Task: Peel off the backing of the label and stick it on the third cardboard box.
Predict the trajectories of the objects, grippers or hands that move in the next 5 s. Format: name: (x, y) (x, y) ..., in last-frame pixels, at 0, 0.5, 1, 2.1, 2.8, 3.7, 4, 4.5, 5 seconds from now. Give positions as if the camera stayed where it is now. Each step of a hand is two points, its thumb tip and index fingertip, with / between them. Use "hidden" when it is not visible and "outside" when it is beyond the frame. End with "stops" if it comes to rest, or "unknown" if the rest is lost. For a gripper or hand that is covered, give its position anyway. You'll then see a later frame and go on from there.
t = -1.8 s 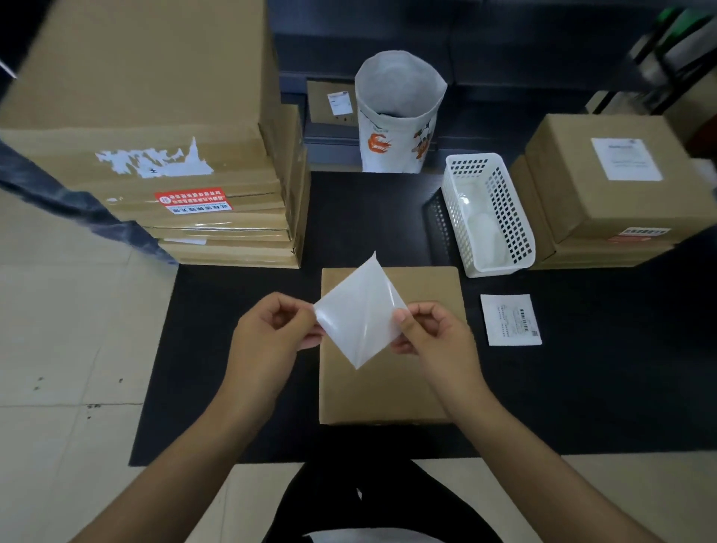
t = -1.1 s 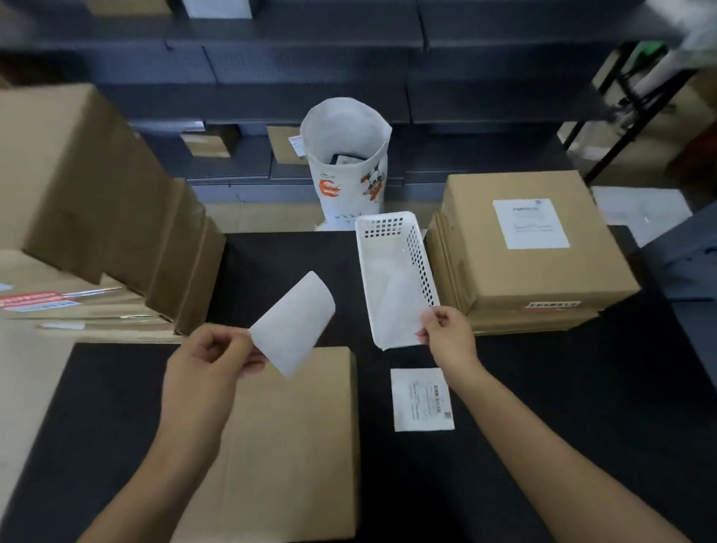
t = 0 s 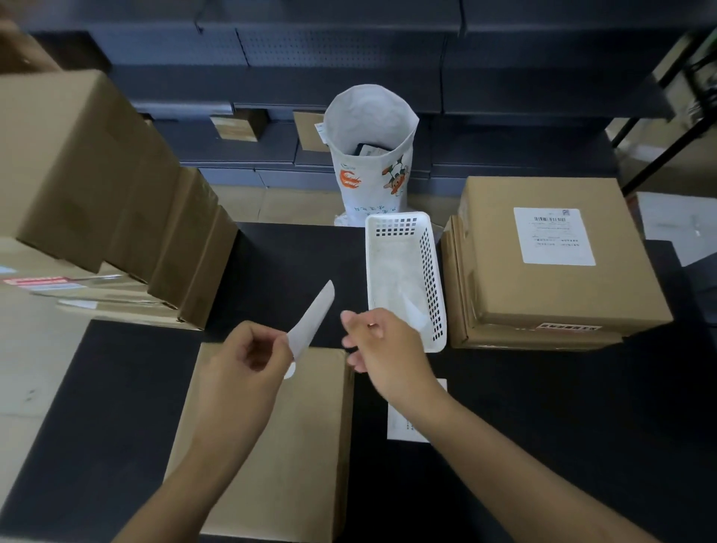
white shipping label with QR code: (310, 325) (251, 347) (218, 402) (269, 424) stops
left hand: (288, 341)/(290, 340) (247, 412)/(250, 393) (154, 395)/(158, 385) (224, 415)/(219, 422) (245, 439)/(248, 398) (248, 440)/(255, 391) (216, 424)/(231, 389) (227, 470)/(237, 417) (235, 470)/(242, 423)
right hand: (345, 308)/(345, 327) (283, 353)/(275, 356) (232, 411)/(217, 413) (285, 418)/(297, 433) (253, 436)/(280, 394) (251, 434)/(264, 392) (283, 430)/(294, 391) (240, 462)/(255, 414) (270, 460)/(284, 418)

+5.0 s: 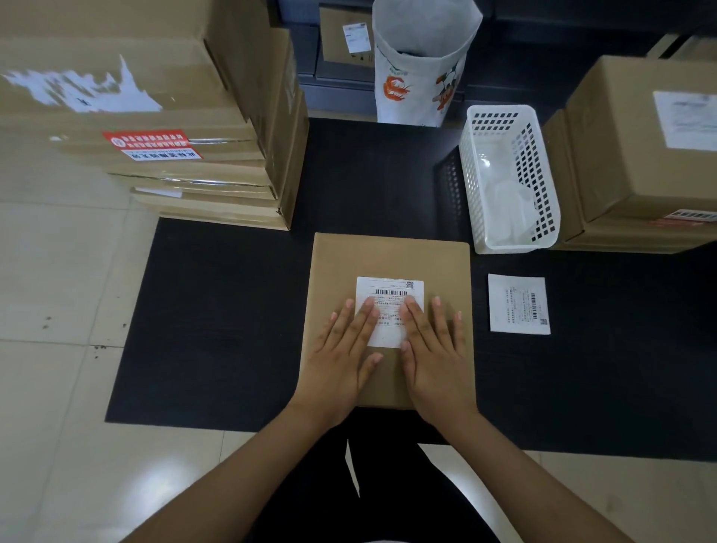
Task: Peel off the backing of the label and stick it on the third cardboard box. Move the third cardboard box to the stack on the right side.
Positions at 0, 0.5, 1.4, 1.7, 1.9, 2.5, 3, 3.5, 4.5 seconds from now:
flat brown cardboard box: (389, 319) (389, 319) (389, 319) (389, 319) (387, 322) (386, 315) (449, 238) (664, 115) (679, 98)
white shipping label with QR code: (389, 312) (389, 312) (389, 312) (389, 312) (389, 312) (386, 304) (463, 224) outside outside
left hand: (376, 347)/(368, 310) (376, 360)/(366, 317) (345, 375)/(344, 330) (347, 372)/(343, 326) (325, 340)/(292, 298) (325, 342)/(311, 320) (382, 259)/(349, 231) (667, 119)/(607, 101) (715, 76)/(675, 74)
right hand: (406, 340)/(409, 305) (407, 348)/(412, 308) (418, 369)/(433, 331) (444, 354)/(462, 319) (454, 348)/(486, 324) (451, 357)/(472, 338) (551, 308)/(571, 291) outside outside

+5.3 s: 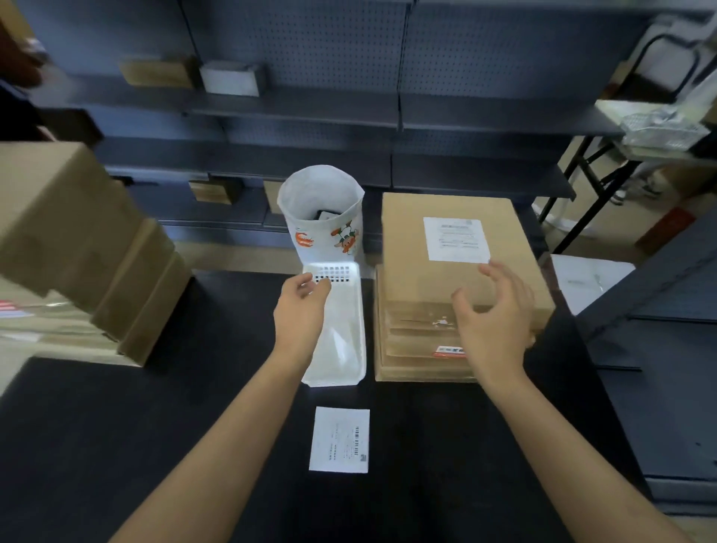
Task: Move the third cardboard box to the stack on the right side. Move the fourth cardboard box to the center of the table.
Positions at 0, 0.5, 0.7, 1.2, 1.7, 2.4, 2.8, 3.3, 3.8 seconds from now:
cardboard box with torn label residue: (45, 213) (45, 213) (45, 213) (45, 213) (47, 214) (166, 276) (199, 407) (204, 441) (198, 446)
left hand: (328, 278)/(313, 272) (49, 367)/(57, 358) outside outside outside outside (67, 456)/(67, 422) (103, 488)/(99, 456) (100, 486)/(99, 453)
right hand: (460, 289)/(479, 264) (152, 395)/(165, 375) (98, 400)/(111, 382) outside/(12, 262) outside (133, 343)/(180, 319) (209, 469)/(247, 445) (219, 503)/(251, 481) (229, 496)/(259, 479)

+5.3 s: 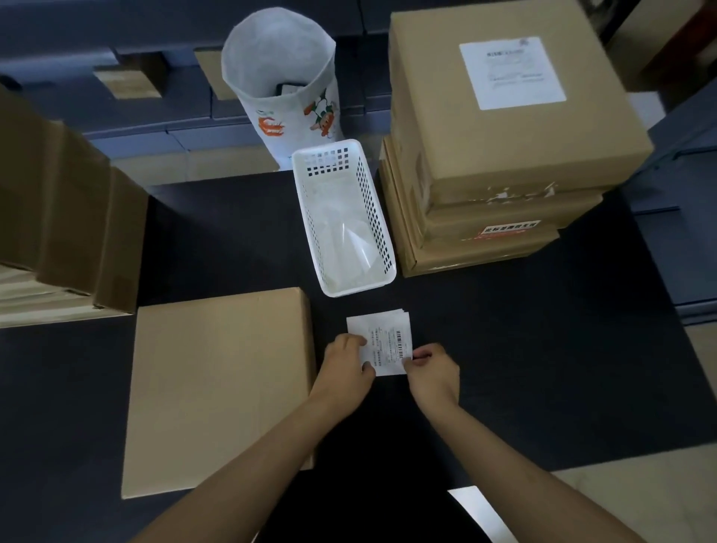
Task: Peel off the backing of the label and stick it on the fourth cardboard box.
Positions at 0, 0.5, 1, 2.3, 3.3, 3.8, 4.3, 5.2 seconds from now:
white shipping label with QR code: (381, 344) (379, 290) (159, 367) (103, 411) (116, 436) (110, 480) (123, 465) (127, 431)
left hand: (367, 360)/(364, 335) (316, 317)/(319, 298) (106, 329)/(103, 320) (53, 430)/(66, 407) (62, 474)/(88, 440) (76, 474)/(92, 462) (81, 466)/(95, 447) (52, 495)/(106, 459)
right hand: (408, 358)/(413, 355) (409, 294)/(413, 296) (181, 366)/(197, 348) (90, 418)/(54, 433) (101, 443)/(81, 459) (90, 466)/(62, 489) (104, 460)/(73, 472) (116, 454)/(93, 473)

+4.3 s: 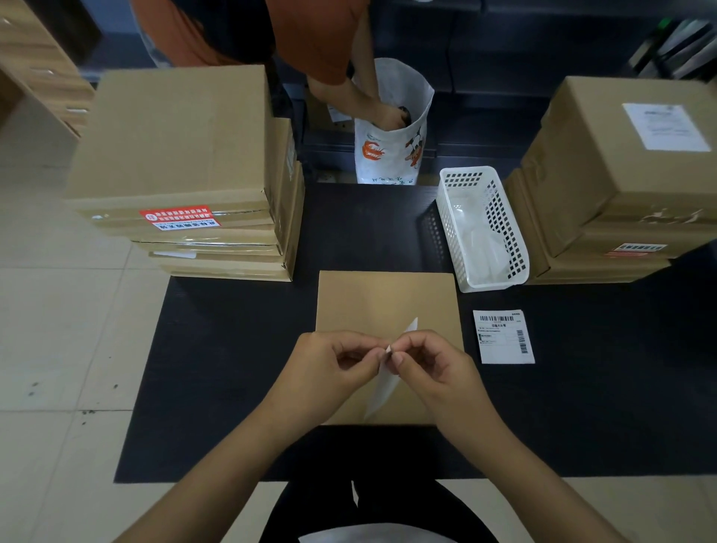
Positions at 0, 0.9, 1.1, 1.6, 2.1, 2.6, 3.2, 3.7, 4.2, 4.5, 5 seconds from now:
white shipping label with QR code: (390, 367) (393, 342) (392, 348) (393, 362) (392, 372) (392, 365) (395, 357) (397, 349) (399, 330) (399, 341) (396, 332)
translucent label backing sheet: hidden hidden hidden hidden hidden hidden hidden hidden hidden (405, 345) (420, 333)
left hand: (382, 354)/(396, 341) (391, 361)/(401, 352) (394, 358)/(404, 349) (394, 365)/(403, 360) (385, 356)/(396, 358) (387, 358)/(396, 349) (389, 359)/(400, 354) (389, 349)/(394, 346) (395, 351)/(405, 346) (380, 335)/(391, 340) (375, 322)/(378, 327)
right hand: (391, 355)/(386, 354) (390, 356)/(390, 361) (394, 351)/(390, 360) (388, 361)/(388, 370) (392, 360)/(390, 367) (390, 357)/(389, 359) (391, 360)/(392, 365) (398, 348)/(394, 352) (395, 352)/(397, 359) (407, 349)/(411, 360) (437, 342)/(435, 350)

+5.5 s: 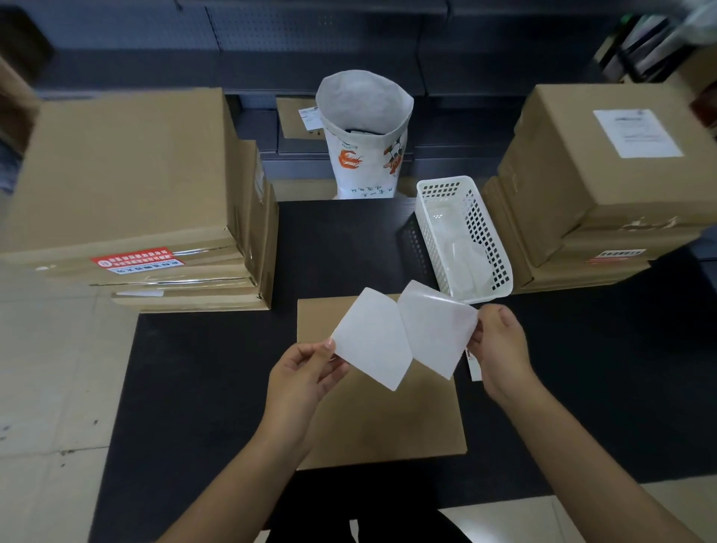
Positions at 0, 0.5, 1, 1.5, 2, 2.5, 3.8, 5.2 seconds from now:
white shipping label with QR code: (371, 338) (403, 318) (414, 312) (429, 304) (435, 299) (434, 301) (331, 340) (374, 356)
translucent label backing sheet: (437, 327) (452, 301) (531, 204) (468, 261) (467, 262) (477, 252) hidden hidden
left hand: (331, 343)/(335, 347) (369, 320)/(371, 324) (396, 326)/(396, 328) (413, 315)/(417, 318) (420, 309)/(424, 312) (418, 313)/(423, 315) (293, 333)/(296, 344) (384, 384)/(371, 342)
right hand: (477, 313)/(472, 314) (489, 279)/(482, 283) (530, 219)/(530, 217) (479, 270)/(476, 280) (477, 263)/(466, 252) (487, 256)/(477, 260) (354, 330)/(349, 334) (371, 375)/(368, 337)

